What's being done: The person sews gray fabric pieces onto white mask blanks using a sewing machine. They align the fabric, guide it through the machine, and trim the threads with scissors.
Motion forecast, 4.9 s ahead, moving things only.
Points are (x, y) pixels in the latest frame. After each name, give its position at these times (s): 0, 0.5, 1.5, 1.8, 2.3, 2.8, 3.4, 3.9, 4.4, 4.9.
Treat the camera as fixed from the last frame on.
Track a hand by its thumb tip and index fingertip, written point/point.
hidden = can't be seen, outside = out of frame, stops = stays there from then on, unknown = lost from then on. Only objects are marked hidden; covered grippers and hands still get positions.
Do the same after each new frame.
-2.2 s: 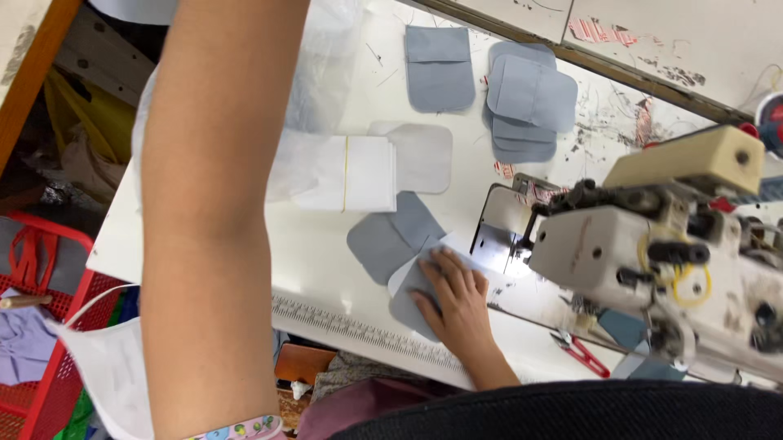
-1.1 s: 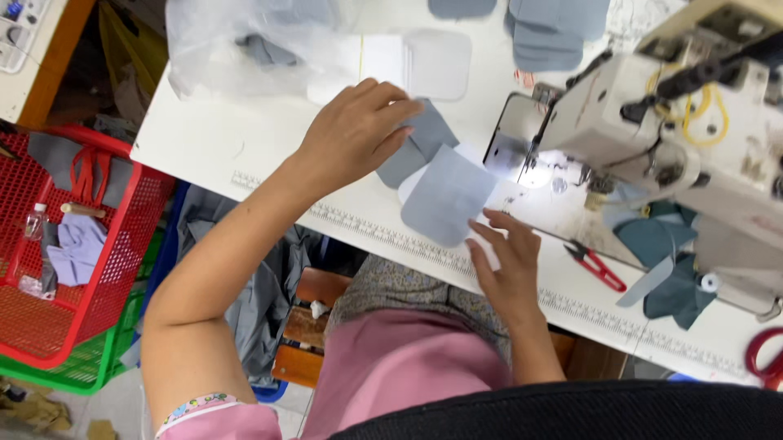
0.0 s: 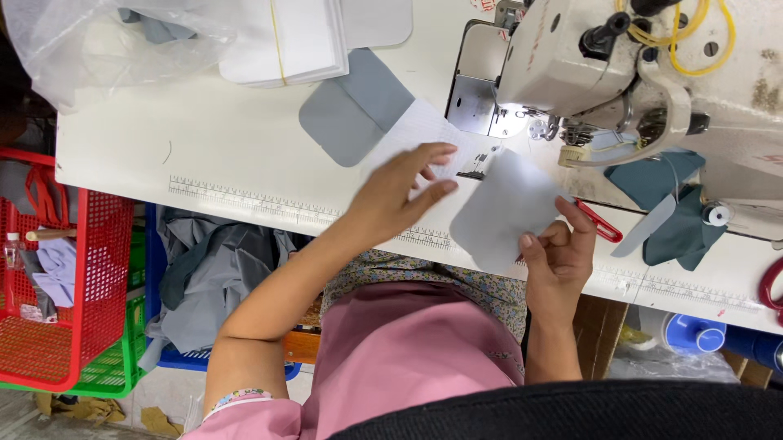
plain gray fabric piece: (508, 213) (477, 202) (464, 192) (470, 187) hidden hidden hidden hidden hidden hidden
white mask blank: (416, 144) (416, 144) (400, 144) (396, 154) (459, 188) stops
left hand: (453, 188)/(453, 151) (449, 201)/(456, 189) (401, 129)/(392, 99) (389, 114)/(379, 92) (446, 157)/(450, 122) (444, 151)/(448, 125) (445, 152)/(444, 137) (433, 153)/(450, 138) (127, 28)/(127, 12) (179, 23)/(189, 29)
right hand: (528, 237)/(566, 203) (516, 221)/(573, 183) (489, 190)/(488, 182) (513, 189)/(514, 175) (489, 191)/(505, 164) (488, 187)/(496, 168) (486, 184)/(493, 166) (474, 187)/(459, 173) (433, 219)/(449, 183) (436, 222)/(451, 185)

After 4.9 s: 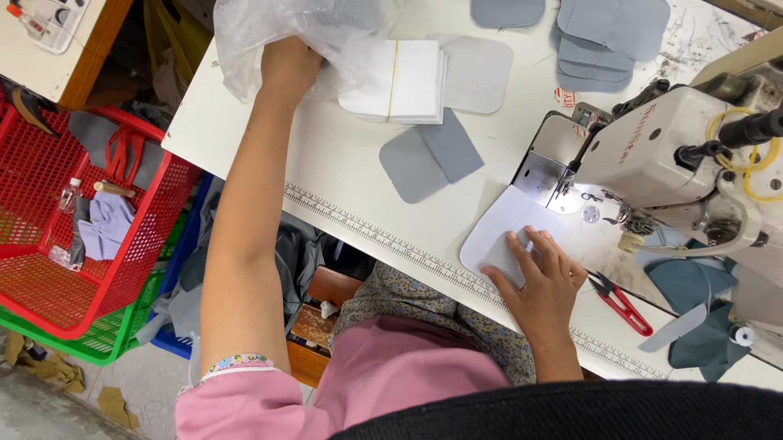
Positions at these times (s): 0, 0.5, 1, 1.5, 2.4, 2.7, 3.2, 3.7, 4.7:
plain gray fabric piece: hidden (321, 77) (537, 251) (514, 271) (524, 256) (520, 240) (521, 236) stops
left hand: (311, 50)/(316, 56) (287, 66)/(289, 81) (496, 298)/(493, 282) (499, 268)/(505, 228) (493, 241)/(488, 246) (497, 227)/(485, 232) (493, 225)/(483, 232) (492, 223)/(482, 231) (505, 254)/(528, 252)
right hand: (485, 269)/(507, 240) (488, 267)/(509, 240) (518, 285)/(523, 276) (531, 274)/(537, 273) (545, 277)/(555, 256) (546, 255)/(551, 237) (554, 247)/(554, 233) (545, 250)/(549, 235) (558, 243)/(569, 230)

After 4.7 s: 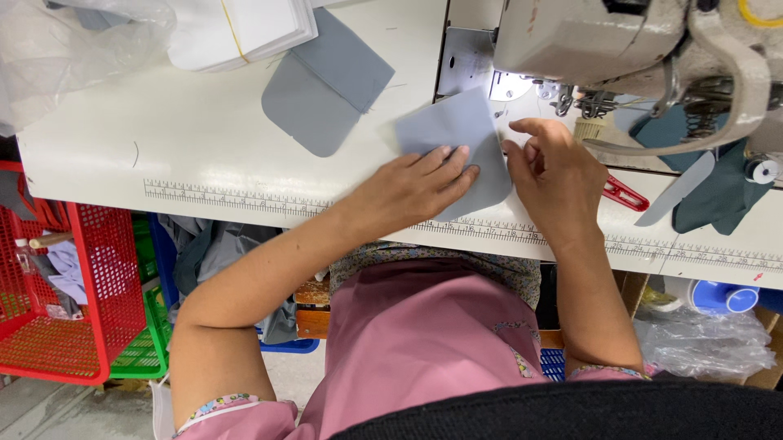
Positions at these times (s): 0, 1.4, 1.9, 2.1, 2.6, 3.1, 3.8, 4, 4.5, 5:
plain gray fabric piece: (454, 153) (436, 134) (445, 137) (438, 136) (437, 139) (431, 143) (432, 142) (441, 140) stops
left hand: (448, 181)/(472, 171) (480, 209)/(479, 139) (464, 116)/(454, 115) (455, 120)/(454, 100) (451, 113)/(446, 110) (437, 107)/(425, 114) (449, 103)/(424, 123) (456, 118)/(460, 112) (477, 148)/(490, 136) (473, 153)/(484, 149)
right hand: (508, 145)/(515, 124) (488, 193)/(473, 168) (479, 183)/(479, 164) (479, 186)/(478, 164) (484, 188)/(485, 177) (482, 187)/(486, 183) (472, 190)/(483, 186) (474, 190)/(483, 183) (475, 193)/(478, 167) (477, 191)/(478, 163)

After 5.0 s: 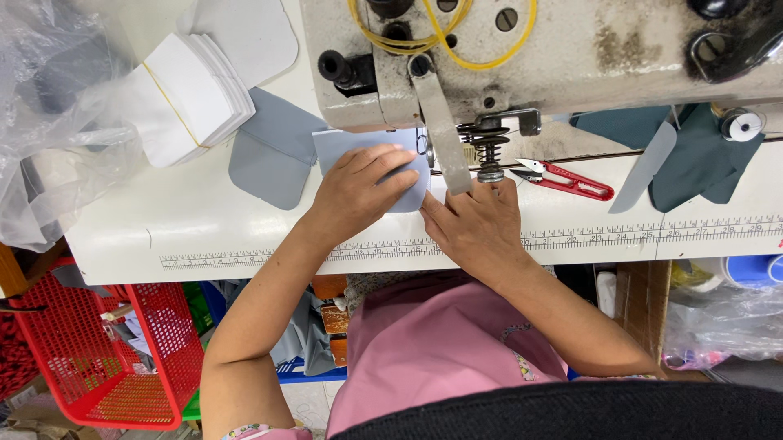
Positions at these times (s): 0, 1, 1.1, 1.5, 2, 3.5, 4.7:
plain gray fabric piece: (373, 170) (368, 155) (367, 144) (369, 143) (368, 142) (350, 94) (394, 176)
left hand: (410, 178)/(418, 173) (409, 173)/(419, 153) (408, 160)/(417, 140) (385, 135)/(388, 126) (384, 136)/(384, 108) (392, 114)/(395, 107) (405, 205)/(407, 176)
right hand: (423, 213)/(416, 186) (428, 191)/(421, 181) (433, 179)/(426, 169) (459, 166)/(450, 144) (437, 177)/(422, 167) (416, 163)/(393, 130) (448, 195)/(437, 175)

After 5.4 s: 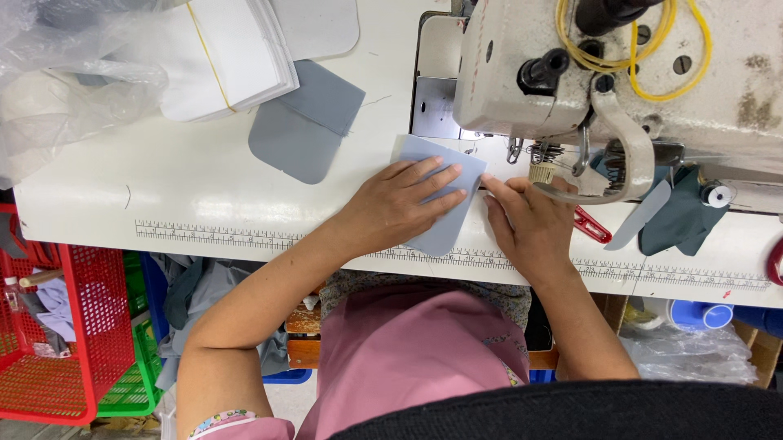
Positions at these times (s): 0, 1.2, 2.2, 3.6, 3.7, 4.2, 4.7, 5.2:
plain gray fabric piece: (434, 194) (433, 248) (425, 177) (431, 175) (431, 175) (430, 172) (423, 166) (425, 166)
left hand: (439, 211)/(463, 194) (410, 226)/(408, 187) (453, 151)/(455, 134) (431, 197)/(453, 175) (432, 195)/(456, 175) (459, 182)/(471, 161) (455, 159)/(462, 157) (310, 133)/(306, 116)
right hand: (492, 195)/(485, 179) (456, 235)/(458, 225) (451, 214)/(456, 193) (463, 204)/(464, 177) (479, 197)/(484, 169) (499, 192)/(483, 189) (476, 204)/(472, 198) (453, 206)/(465, 172)

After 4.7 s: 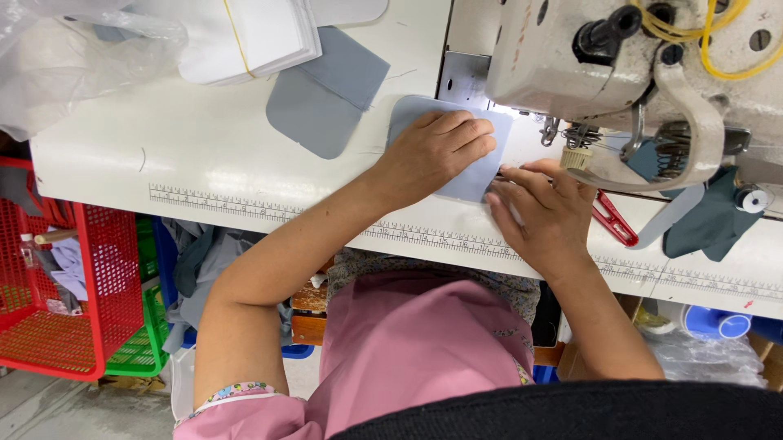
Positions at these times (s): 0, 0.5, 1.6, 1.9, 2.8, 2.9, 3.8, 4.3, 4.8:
gray fabric piece with folded flap: (325, 93) (336, 87) (452, 155) (444, 159) (444, 162) (444, 162) (450, 158) (453, 158) (444, 151)
left hand: (481, 143)/(488, 141) (332, 106)/(330, 87) (480, 132)/(468, 134) (477, 124)/(467, 117) (473, 112)/(455, 116) (469, 108)/(452, 117) (423, 115)/(431, 100) (422, 103)/(448, 98) (459, 171)/(474, 154)
right hand: (498, 191)/(494, 185) (472, 193)/(489, 157) (494, 195)/(501, 174) (490, 191)/(494, 164) (489, 177)/(497, 146) (489, 178)/(495, 146) (474, 173)/(478, 147) (475, 172)/(480, 147) (515, 169)/(501, 141)

